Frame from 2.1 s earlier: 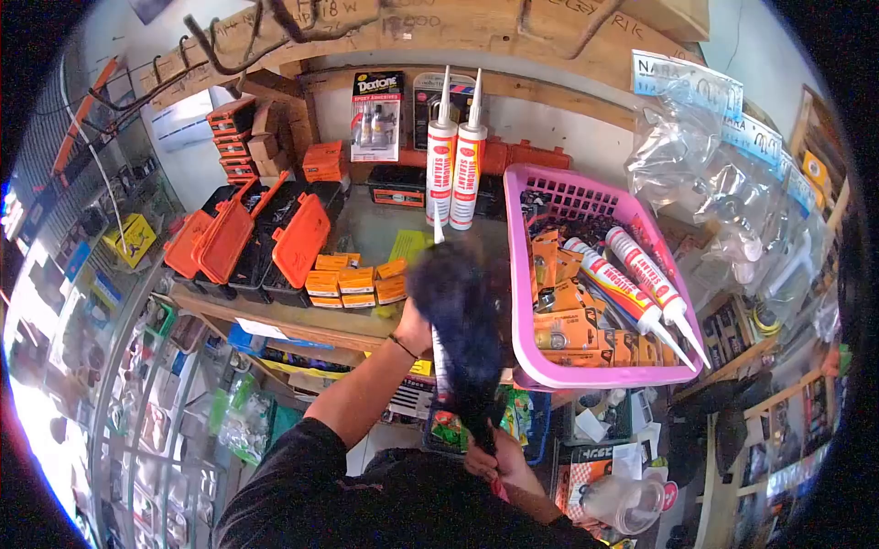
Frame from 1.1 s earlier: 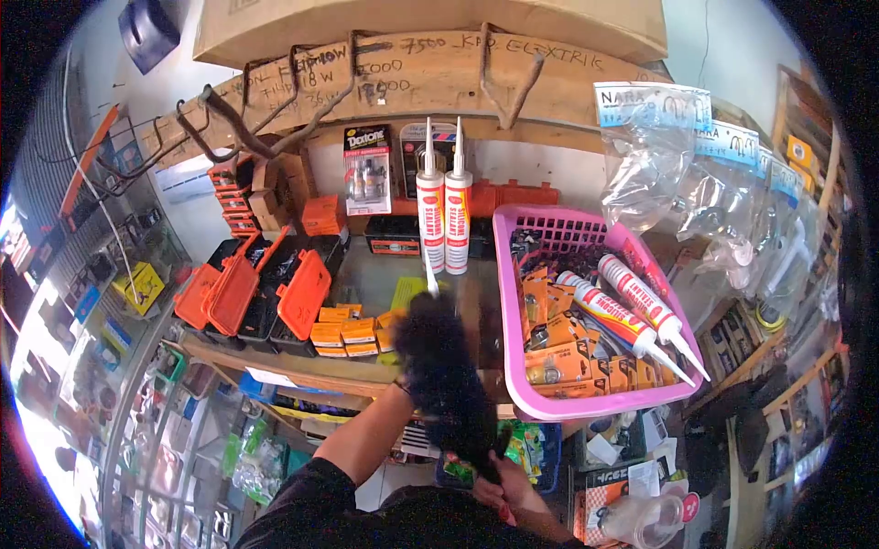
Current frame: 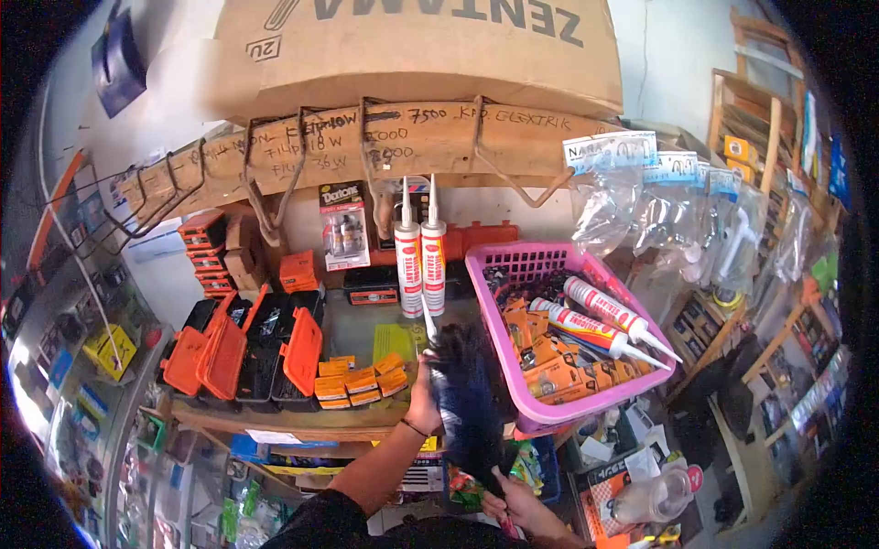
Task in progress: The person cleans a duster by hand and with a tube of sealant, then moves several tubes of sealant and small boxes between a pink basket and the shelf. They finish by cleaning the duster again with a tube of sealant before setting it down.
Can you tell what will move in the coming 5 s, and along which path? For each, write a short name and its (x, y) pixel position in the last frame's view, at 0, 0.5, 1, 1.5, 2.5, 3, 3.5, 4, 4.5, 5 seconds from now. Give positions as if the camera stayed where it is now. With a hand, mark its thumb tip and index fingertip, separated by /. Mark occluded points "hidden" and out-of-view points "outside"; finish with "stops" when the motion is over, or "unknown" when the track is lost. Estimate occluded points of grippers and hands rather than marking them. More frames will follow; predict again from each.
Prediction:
black feather duster with pink handle: (470, 409) (482, 423) (404, 456) (362, 466) (347, 467) (471, 386) (334, 503) (292, 481) (284, 465) (275, 467)
white silicone sealant tube: (435, 371) (425, 439) (371, 486) (321, 490) (328, 493) (238, 462) (181, 464) (188, 458) (198, 458) (187, 463)
left hand: (422, 356)/(453, 359) (411, 385)/(440, 402) (371, 445)/(407, 457) (313, 466)/(361, 470) (331, 463)/(371, 473) (208, 446)/(242, 432) (142, 454)/(150, 442) (156, 442)/(167, 435) (164, 441)/(176, 433) (145, 451)/(157, 438)
right hand: (499, 466)/(492, 486) (546, 491)/(551, 482) (539, 476)/(524, 456) (479, 457)/(466, 442) (455, 466)/(449, 456) (533, 466)/(544, 441) (436, 471)/(436, 458) (416, 458)/(384, 444) (403, 469)/(384, 446) (394, 488)/(380, 464)

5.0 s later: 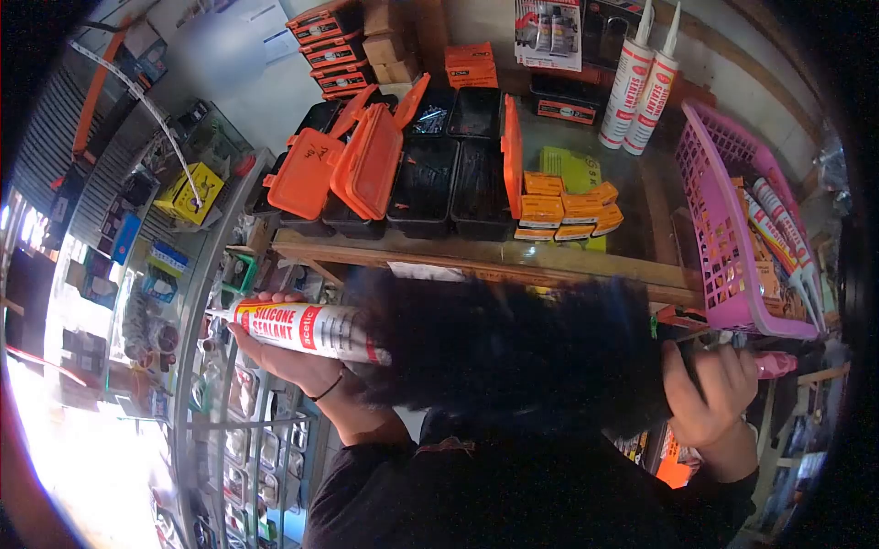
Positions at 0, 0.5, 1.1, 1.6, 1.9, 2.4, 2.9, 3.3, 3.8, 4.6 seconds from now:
black feather duster with pink handle: (529, 357) (503, 388) (584, 316) (578, 216) (579, 216) (586, 196) stops
white silicone sealant tube: (302, 329) (306, 324) (355, 349) (328, 405) (342, 406) (678, 300) (700, 161) (673, 114) (650, 101) (642, 91)
left hand: (235, 324)/(254, 300) (242, 312)/(265, 290) (275, 308)/(307, 276) (240, 373)/(264, 324) (255, 367)/(283, 319) (642, 293)/(623, 229) (685, 181)/(675, 141) (682, 147)/(663, 107) (659, 116)/(639, 82) (653, 105)/(626, 71)
right hand: (670, 388)/(672, 354) (643, 416)/(630, 388) (587, 346)/(595, 331) (560, 271)/(565, 260) (564, 270)/(570, 259) (619, 348)/(637, 314) (669, 209)/(682, 184) (642, 159)/(664, 137) (617, 161)/(646, 147) (617, 159)/(636, 142)

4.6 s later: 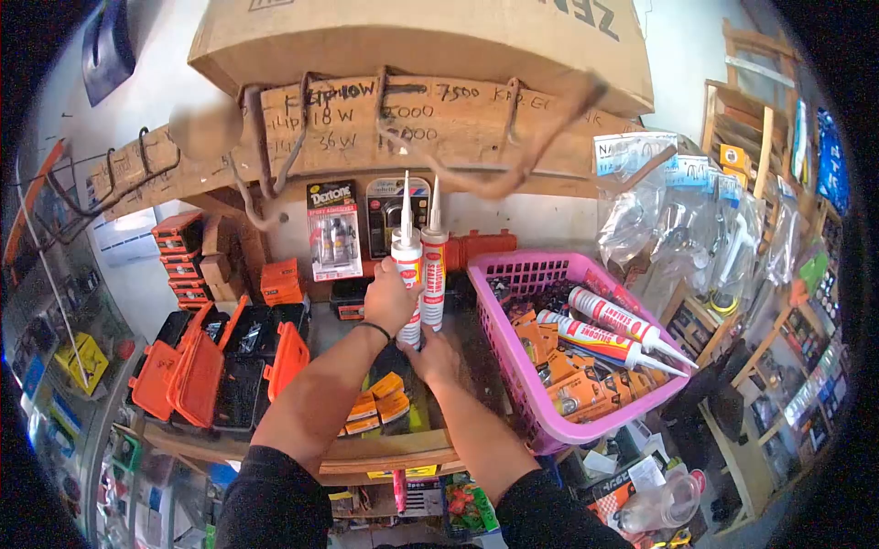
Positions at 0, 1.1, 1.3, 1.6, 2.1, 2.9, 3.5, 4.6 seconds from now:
white silicone sealant tube: (599, 339) (599, 339) (599, 339) (599, 339) (599, 339) (599, 339) (589, 328) (578, 343)
left hand: (420, 288)/(391, 265) (421, 288)/(393, 263) (422, 302)/(386, 261) (404, 304)/(380, 269) (536, 504)/(555, 480) (605, 423)/(608, 408) (633, 331)/(627, 330) (593, 347)/(608, 322)
right hand: (403, 345)/(423, 322) (414, 348)/(428, 329) (417, 347)/(434, 327) (422, 344)/(435, 329) (446, 470)/(440, 440) (622, 469)/(621, 453) (653, 346)/(652, 341) (643, 348)/(645, 341)

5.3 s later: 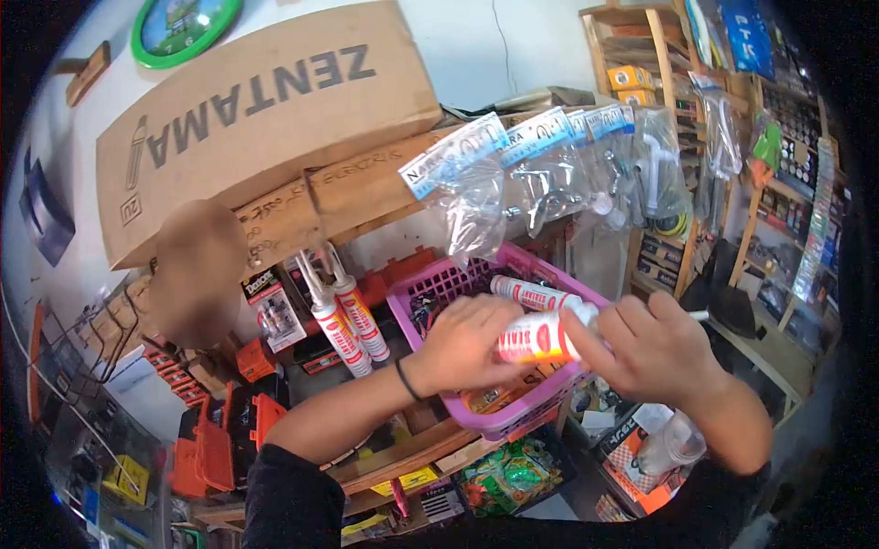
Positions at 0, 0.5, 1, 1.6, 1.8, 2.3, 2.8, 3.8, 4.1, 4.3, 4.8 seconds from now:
black feather duster with pink handle: (371, 406) (371, 406) (371, 406) (371, 406) (371, 406) (369, 403) (436, 474) (472, 446) (448, 441) (450, 427) (453, 422)
white silicone sealant tube: (538, 338) (417, 480) outside (340, 546) (334, 543) outside (342, 542) (392, 387) (375, 375) (420, 436) (415, 420)
left hand: (520, 361)/(519, 313) (366, 509)/(422, 497) outside outside/(318, 535) outside/(309, 532) outside/(296, 540) (284, 546)/(319, 531) (382, 404)/(393, 396) (366, 405)/(388, 396) stops
right hand: (600, 344)/(590, 313) (400, 481)/(392, 435) (306, 414)/(318, 397) (328, 494)/(339, 479) (362, 520)/(372, 505) (379, 474)/(387, 486) (452, 500)/(456, 506) (515, 521)/(528, 516) (496, 515)/(506, 518) (493, 509)/(502, 518) (487, 510)/(495, 520)

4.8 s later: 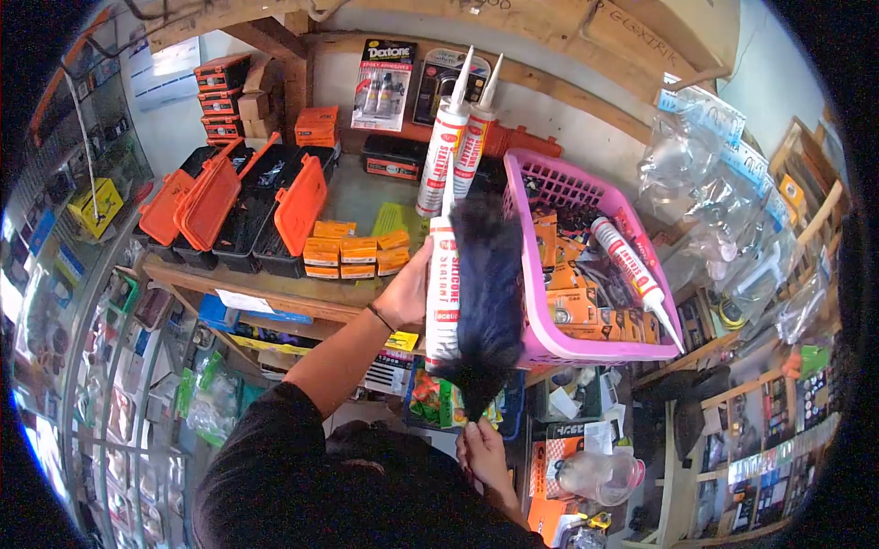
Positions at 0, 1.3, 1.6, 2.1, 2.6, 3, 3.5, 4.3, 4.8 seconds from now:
black feather duster with pink handle: (481, 313) (422, 326) (412, 335) (479, 321) (396, 325) (460, 305) (457, 308) (488, 294) (466, 282)
white silicone sealant tube: (442, 285) (443, 272) (443, 278) (438, 278) (439, 279) (443, 268) (447, 256) (435, 274) (439, 262)
right hand: (466, 426)/(465, 440) (452, 429)/(448, 439) (453, 433)/(450, 443) (460, 431)/(456, 448) (445, 434)/(444, 454) (455, 435)/(450, 452) (475, 429)/(473, 449) (481, 428)/(479, 446) (474, 422)/(471, 440)

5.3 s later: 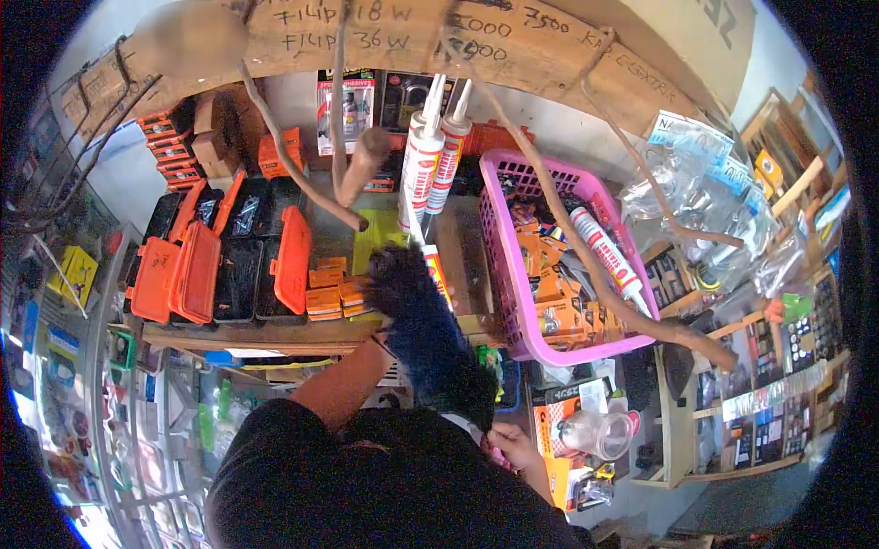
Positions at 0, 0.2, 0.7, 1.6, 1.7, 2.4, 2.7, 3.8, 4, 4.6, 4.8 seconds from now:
black feather duster with pink handle: (434, 343) (467, 320) (471, 320) (468, 325) (461, 326) (470, 323) (468, 322) (472, 307) (457, 314) (454, 321) (432, 339)
white silicone sealant tube: (435, 277) (427, 313) (431, 308) (434, 336) (441, 359) (431, 319) (429, 316) (431, 312) (404, 215) (401, 216) (400, 222)
right hand: (490, 431)/(488, 440) (498, 423)/(495, 432) (500, 422)/(500, 435) (507, 421)/(495, 421) (508, 420)/(495, 418) (514, 419)/(496, 419) (508, 421)/(493, 420) (503, 411)/(503, 427) (497, 413)/(499, 430) (496, 419)/(498, 432) (489, 418)/(490, 430)

